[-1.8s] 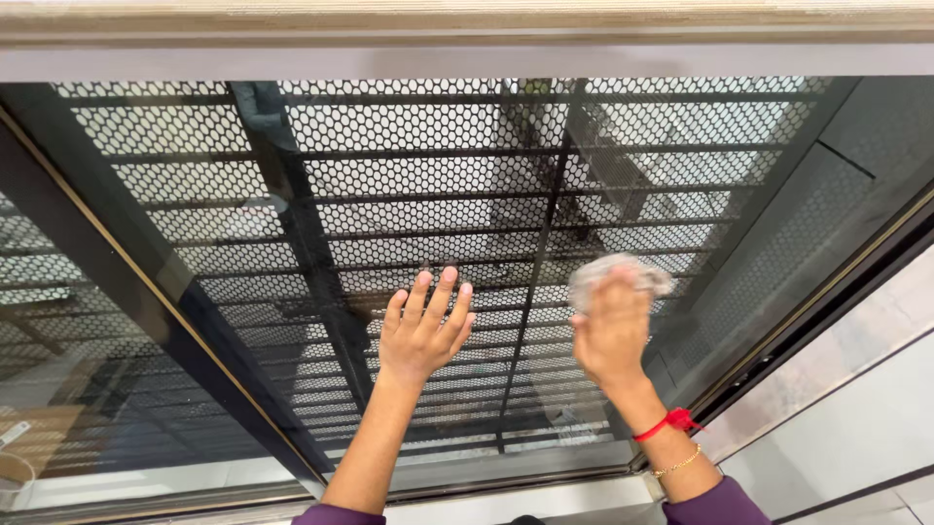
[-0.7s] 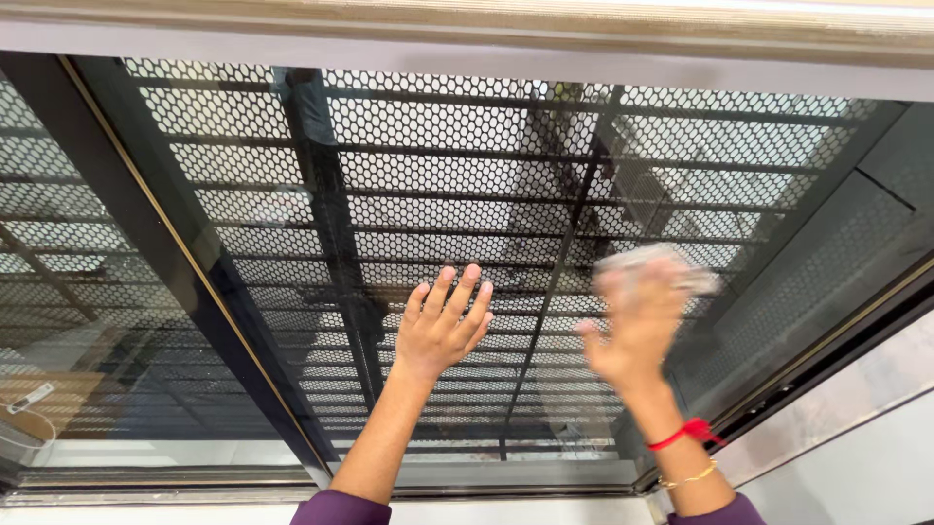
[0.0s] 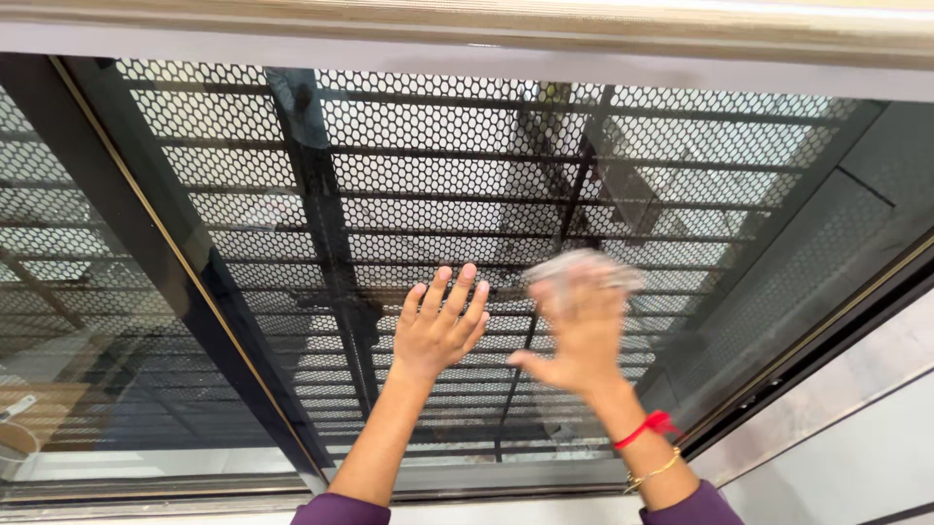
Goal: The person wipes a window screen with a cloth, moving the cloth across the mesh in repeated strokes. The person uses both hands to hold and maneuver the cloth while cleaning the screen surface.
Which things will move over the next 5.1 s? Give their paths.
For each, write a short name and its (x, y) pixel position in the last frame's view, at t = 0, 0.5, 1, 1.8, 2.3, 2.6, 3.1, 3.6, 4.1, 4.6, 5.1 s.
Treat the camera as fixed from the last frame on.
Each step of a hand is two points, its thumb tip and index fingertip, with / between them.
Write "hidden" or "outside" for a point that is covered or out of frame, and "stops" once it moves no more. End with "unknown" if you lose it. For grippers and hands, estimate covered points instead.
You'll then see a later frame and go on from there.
light grey cleaning cloth: (582, 274) (726, 283) (740, 284) (610, 272) (541, 290) (763, 265) (816, 271) (757, 265) (788, 286) (842, 284) (850, 295)
left hand: (485, 309)/(485, 282) (486, 310)/(485, 283) (482, 309)/(481, 282) (474, 309)/(473, 281) (478, 306)/(479, 278) (482, 304)/(482, 276) (490, 305)/(490, 276) (542, 353)/(546, 300) (535, 353)/(543, 295) stops
right hand: (511, 355)/(542, 282) (629, 315)/(715, 269) (650, 315)/(720, 275) (551, 322)/(578, 273) (504, 346)/(517, 292) (698, 280)/(769, 253) (732, 288)/(813, 252) (663, 320)/(725, 254) (705, 315)/(779, 274) (788, 300)/(835, 269) (803, 303)/(850, 281)

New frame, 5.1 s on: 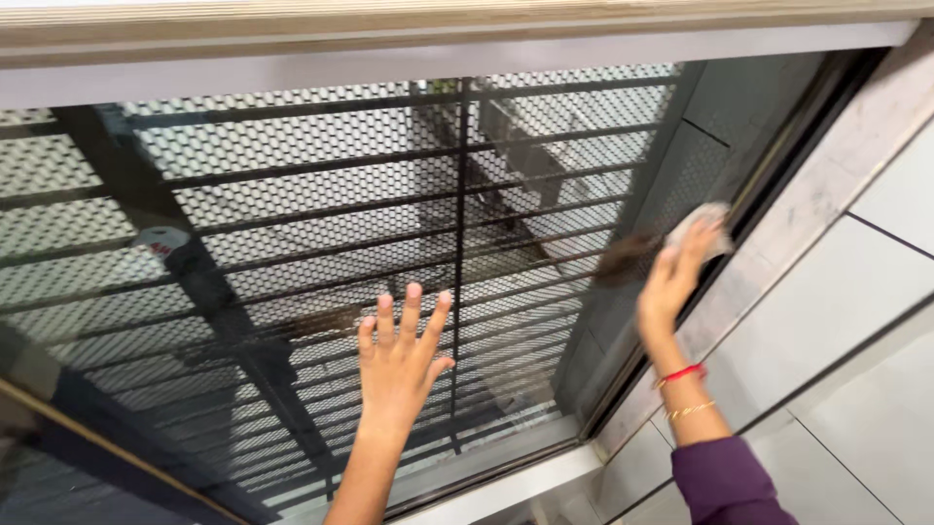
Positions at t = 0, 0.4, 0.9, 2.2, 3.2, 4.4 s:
light grey cleaning cloth: (700, 233) (525, 311) (446, 307) (303, 360) (230, 388) (157, 395)
left hand: (451, 358)/(444, 298) (449, 360)/(443, 299) (454, 365)/(435, 326) (337, 378)/(313, 362) (279, 398)/(239, 378) (234, 393)/(177, 379)
right hand: (668, 249)/(698, 222) (531, 327)/(505, 322) (430, 364)/(424, 315) (517, 311)/(527, 289) (521, 316)/(532, 296) (522, 326)/(540, 295)

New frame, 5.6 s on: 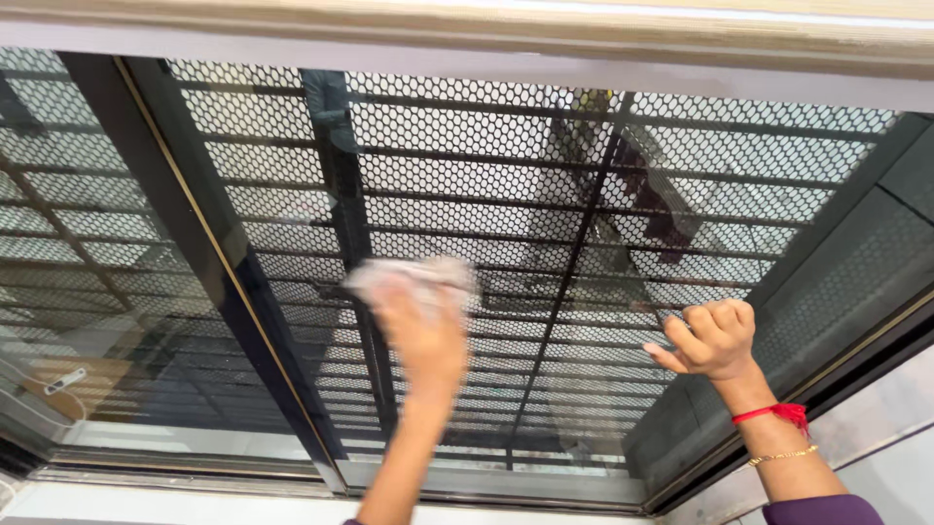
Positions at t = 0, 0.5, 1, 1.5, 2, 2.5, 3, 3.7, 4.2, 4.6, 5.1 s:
light grey cleaning cloth: (416, 283) (515, 304) (545, 276) (596, 270) (509, 286) (296, 311) (385, 301) (428, 327) (337, 341) (553, 323) (487, 295)
left hand: (438, 304)/(399, 282) (506, 321)/(513, 294) (535, 305)/(564, 281) (587, 299)/(601, 271) (511, 306)/(507, 275) (337, 324)/(320, 300) (403, 320)/(398, 295) (455, 354)/(456, 320) (379, 344)/(342, 320) (541, 339)/(558, 316) (503, 306)/(496, 282)
right hand: (644, 340)/(674, 324) (643, 341)/(671, 321) (645, 338)/(678, 324) (647, 337)/(681, 328) (645, 335)/(685, 334) (644, 338)/(684, 335) (647, 336)/(686, 333) (648, 334)/(692, 338) (649, 333)/(692, 334) (651, 331)/(686, 329) (649, 334)/(691, 336)

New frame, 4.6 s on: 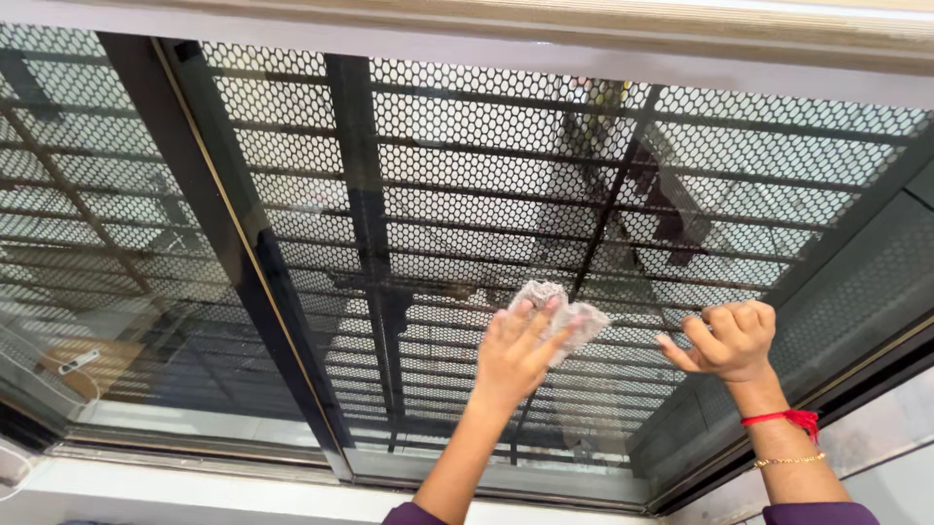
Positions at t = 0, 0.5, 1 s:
light grey cleaning cloth: (558, 318) (492, 287) (368, 282)
left hand: (546, 334)/(563, 311) (508, 299)/(502, 275) (397, 299)/(381, 274)

